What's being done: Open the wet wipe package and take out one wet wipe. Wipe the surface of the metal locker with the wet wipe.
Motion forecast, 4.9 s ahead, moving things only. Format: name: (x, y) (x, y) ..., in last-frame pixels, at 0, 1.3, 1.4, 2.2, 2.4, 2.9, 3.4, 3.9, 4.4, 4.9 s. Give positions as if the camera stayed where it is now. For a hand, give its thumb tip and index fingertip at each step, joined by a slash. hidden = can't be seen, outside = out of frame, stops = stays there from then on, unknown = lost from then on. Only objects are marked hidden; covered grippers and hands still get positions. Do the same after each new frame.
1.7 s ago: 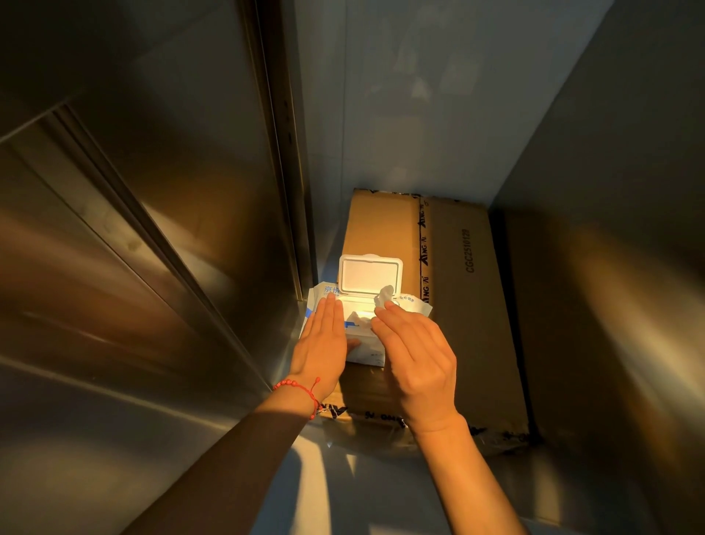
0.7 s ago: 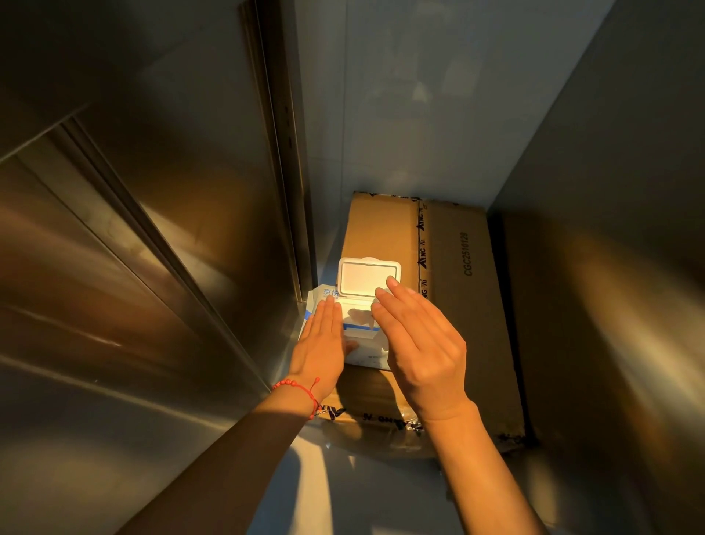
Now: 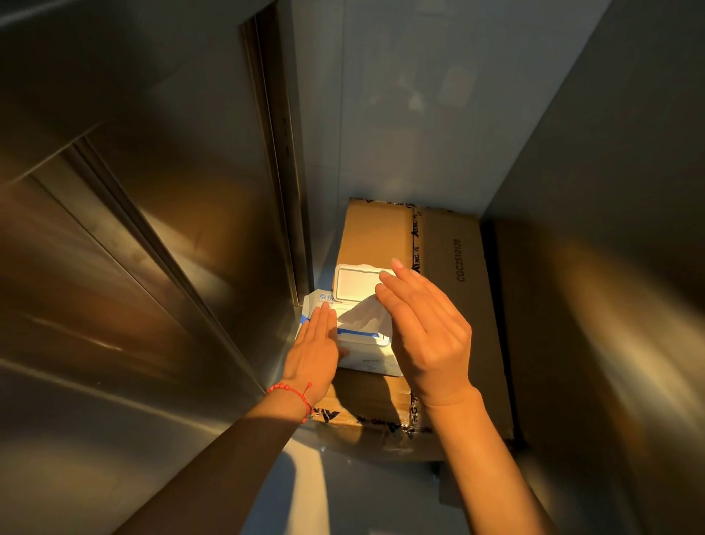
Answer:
white wet wipe: (367, 315) (390, 285) (394, 280) (436, 193) (440, 156) (447, 118) (477, 9) hidden hidden hidden
left hand: (340, 337)/(329, 298) (349, 284)/(348, 236) (343, 271)/(348, 230) (382, 169)/(390, 154) (403, 135)/(411, 118) (442, 59)/(457, 64) outside unknown
right hand: (374, 298)/(383, 279) (412, 250)/(424, 224) (436, 223)/(436, 214) (461, 185)/(514, 88) (462, 164)/(501, 61) (474, 101)/(485, 45) outside unknown

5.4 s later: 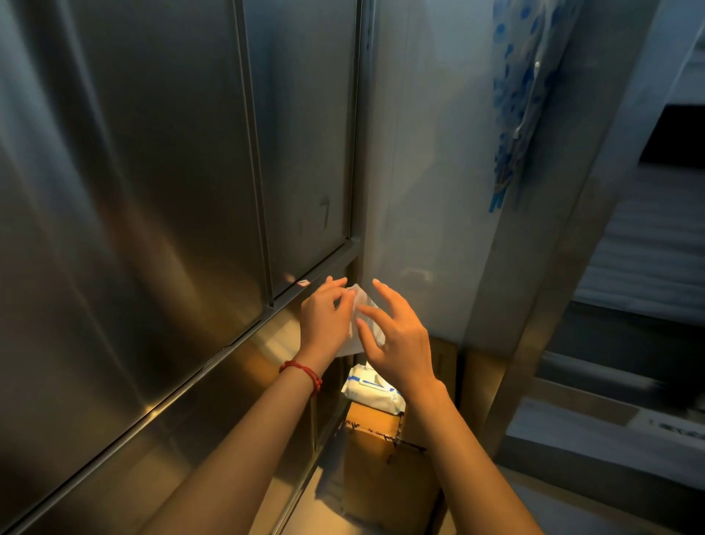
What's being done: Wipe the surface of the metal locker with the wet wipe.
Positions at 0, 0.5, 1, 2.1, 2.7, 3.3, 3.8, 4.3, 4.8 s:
white wet wipe: (359, 322) (350, 369) (365, 366) (367, 362) (356, 372) (286, 417) (148, 509) outside hidden
left hand: (346, 287)/(352, 285) (350, 326)/(355, 323) (367, 331)/(358, 317) (357, 331)/(352, 316) (331, 366)/(334, 351) (270, 408)/(257, 382) (155, 510)/(129, 471) outside unknown
right hand: (355, 322)/(358, 311) (351, 348)/(355, 329) (375, 335)/(380, 335) (382, 355)/(388, 354) (360, 347)/(363, 352) (288, 384)/(287, 375) (156, 482)/(157, 464) outside unknown

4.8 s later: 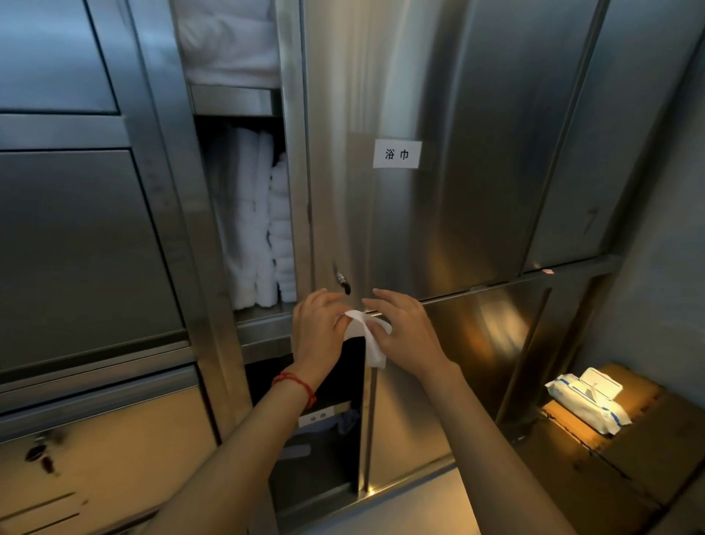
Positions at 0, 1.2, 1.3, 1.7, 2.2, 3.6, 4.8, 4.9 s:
white wet wipe: (367, 334) (286, 376) (276, 378) (202, 384) (24, 425) outside outside outside
left hand: (343, 310)/(347, 305) (263, 352)/(261, 344) (252, 353)/(251, 344) (175, 371)/(174, 356) outside outside outside outside
right hand: (367, 319)/(362, 298) (272, 354)/(281, 352) (263, 358)/(269, 352) (202, 365)/(203, 354) (9, 420)/(27, 400) outside outside outside

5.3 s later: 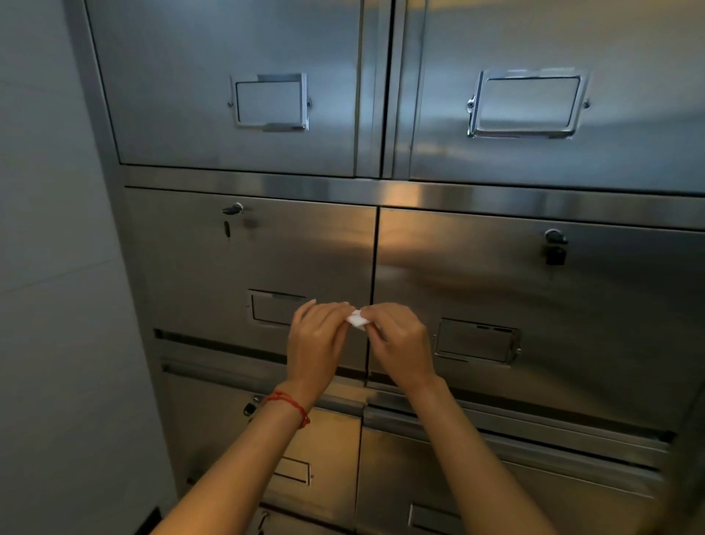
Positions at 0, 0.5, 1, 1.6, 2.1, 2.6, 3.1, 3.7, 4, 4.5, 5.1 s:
white wet wipe: (358, 320) (383, 260) (385, 191) (386, 131) (391, 105) (399, 121) (400, 118) (400, 103) (400, 100) (400, 81) (403, 63)
left hand: (347, 323)/(350, 310) (370, 276)/(371, 254) (363, 220)/(360, 197) (374, 177)/(372, 144) (377, 167)/(374, 135) (378, 168)/(372, 134) (378, 167)/(373, 133) (377, 166)/(372, 131) (379, 150)/(372, 113) (380, 140)/(372, 103) (380, 141)/(373, 105)
right hand: (366, 322)/(362, 315) (397, 266)/(393, 257) (401, 200)/(395, 189) (394, 140)/(396, 129) (393, 116)/(389, 104) (386, 145)/(388, 125) (383, 142)/(388, 120) (389, 128)/(390, 104) (387, 127)/(389, 101) (391, 109)/(391, 83) (393, 94)/(392, 65)

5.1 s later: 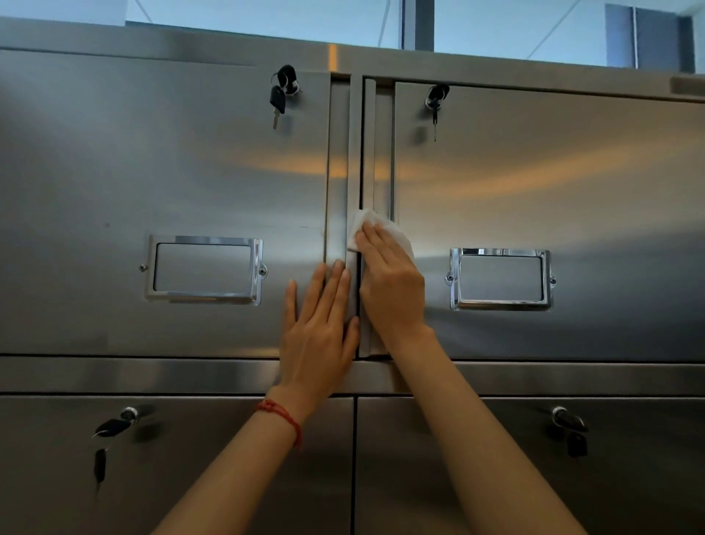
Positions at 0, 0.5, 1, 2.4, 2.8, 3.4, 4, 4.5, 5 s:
white wet wipe: (376, 233) (376, 237) (375, 232) (375, 206) (374, 204) (374, 214) (374, 196) (372, 179) (372, 175)
left hand: (353, 312)/(342, 271) (354, 312)/(341, 272) (354, 313)/(342, 272) (354, 313)/(342, 272) (353, 313)/(342, 272) (354, 312)/(343, 269) (330, 248)/(313, 210) (330, 239)/(313, 201) (330, 239)/(313, 200)
right hand: (365, 261)/(364, 234) (362, 267)/(362, 241) (366, 265)/(362, 234) (370, 238)/(363, 209) (371, 239)/(363, 208) (369, 247)/(363, 216) (371, 232)/(363, 197) (368, 215)/(362, 182) (371, 212)/(363, 178)

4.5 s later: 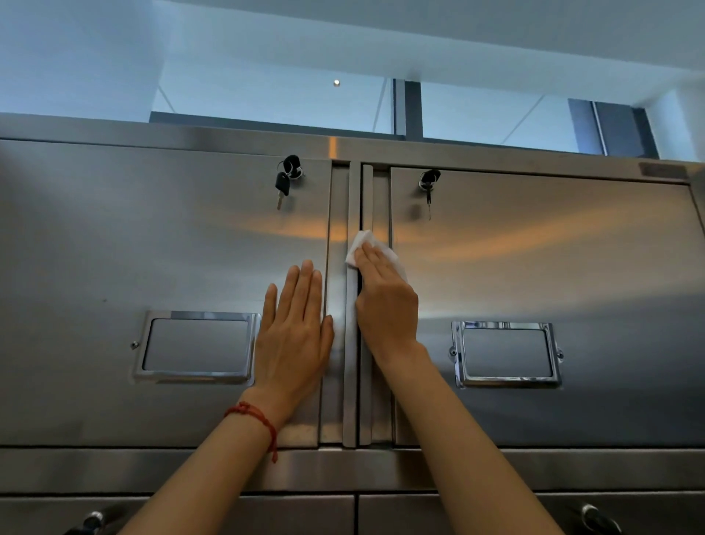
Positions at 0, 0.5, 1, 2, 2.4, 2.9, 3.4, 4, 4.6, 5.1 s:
white wet wipe: (371, 253) (370, 249) (371, 249) (370, 236) (371, 226) (371, 213) (371, 214) (369, 219) (364, 214) (362, 215)
right hand: (368, 287)/(361, 256) (370, 285)/(362, 252) (369, 286)/(363, 252) (368, 273)/(363, 239) (365, 267)/(364, 230) (369, 257)/(367, 222) (358, 236)/(362, 207) (360, 253)/(365, 229) (322, 244)/(350, 204) (349, 249)/(355, 220)

